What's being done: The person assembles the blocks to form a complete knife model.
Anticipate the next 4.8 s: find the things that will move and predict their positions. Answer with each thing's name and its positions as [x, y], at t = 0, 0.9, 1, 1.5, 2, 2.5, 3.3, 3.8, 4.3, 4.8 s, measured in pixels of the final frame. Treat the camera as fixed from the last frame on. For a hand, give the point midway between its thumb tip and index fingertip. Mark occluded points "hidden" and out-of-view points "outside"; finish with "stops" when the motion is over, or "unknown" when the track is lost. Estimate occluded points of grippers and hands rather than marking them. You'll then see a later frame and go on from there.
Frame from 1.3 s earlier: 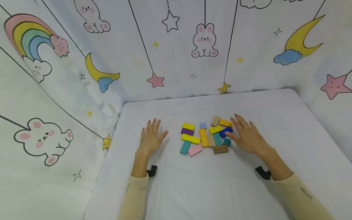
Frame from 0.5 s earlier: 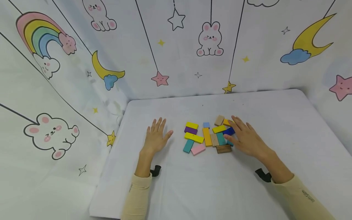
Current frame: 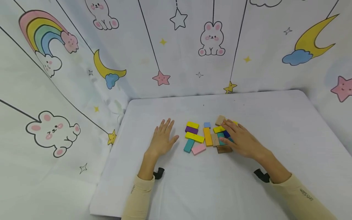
long yellow block: [195, 137] [195, 137] [195, 137] [195, 138] [194, 138] [192, 137] [188, 136] [185, 136] [183, 136] [180, 135]
long orange block: [208, 137] [208, 137] [209, 137] [208, 138] [207, 135] [206, 134] [206, 132] [208, 129] [208, 128] [208, 126]
light blue cube: [207, 125] [207, 125] [207, 125] [207, 125] [208, 124] [207, 123] [208, 121] [209, 119] [210, 117] [210, 115]
left hand: [177, 128] [193, 143] [194, 144] [194, 147] [194, 147] [193, 147] [191, 146] [189, 146] [185, 144] [182, 142]
right hand: [223, 132] [212, 145] [211, 145] [210, 145] [209, 145] [208, 144] [208, 141] [207, 140] [208, 136] [207, 136]

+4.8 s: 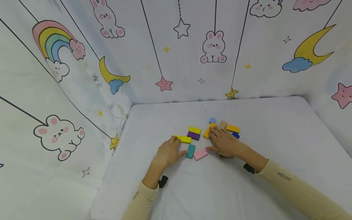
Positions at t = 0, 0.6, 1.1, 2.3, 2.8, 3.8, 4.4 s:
long yellow block: [182, 139] [178, 138] [176, 133] [177, 125] [178, 124] stops
long orange block: [210, 131] [210, 129] [210, 128] [205, 124] [201, 124] [195, 123] hidden
left hand: [184, 147] [181, 146] [179, 141] [180, 132] [181, 130] stops
right hand: [209, 141] [210, 138] [210, 137] [204, 132] [199, 132] [193, 131] unknown

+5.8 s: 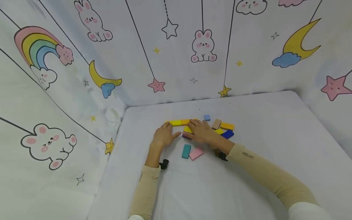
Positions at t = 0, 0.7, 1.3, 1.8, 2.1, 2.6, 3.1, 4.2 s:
short yellow block: [189, 129] [189, 129] [190, 129] [193, 130] [196, 131] [200, 129] [205, 126] [204, 123]
left hand: [176, 129] [177, 126] [183, 127] [185, 127] [186, 127] stops
right hand: [187, 128] [184, 133] [186, 140] [189, 142] [192, 142] [197, 140] [201, 137] [201, 133]

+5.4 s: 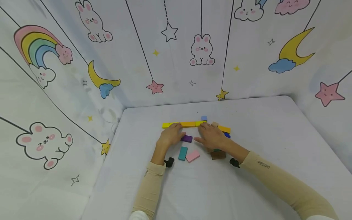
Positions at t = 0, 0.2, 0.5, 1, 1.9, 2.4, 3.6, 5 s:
short orange block: [224, 129] [224, 129] [224, 129] [224, 128] [224, 126] [223, 123] [217, 119] [213, 122]
right hand: [198, 134] [200, 133] [205, 132] [216, 136] [220, 134] [220, 130] [213, 126] [211, 128]

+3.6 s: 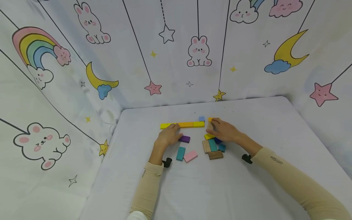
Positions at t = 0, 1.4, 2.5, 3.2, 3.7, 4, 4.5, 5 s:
right hand: [211, 126] [208, 129] [207, 129] [205, 130] [205, 136] [207, 139] [208, 141] [210, 142]

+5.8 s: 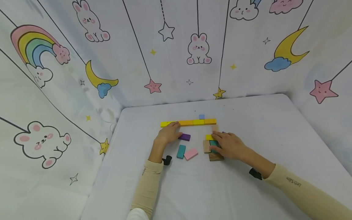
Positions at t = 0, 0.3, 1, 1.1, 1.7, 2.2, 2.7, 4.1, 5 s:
short pale wooden block: [215, 129] [217, 129] [219, 129] [219, 129] [219, 129] [220, 129] [222, 128] [221, 122] [221, 121]
right hand: [213, 142] [215, 142] [215, 141] [215, 141] [216, 140] [220, 139] [221, 136] [220, 128] [220, 126]

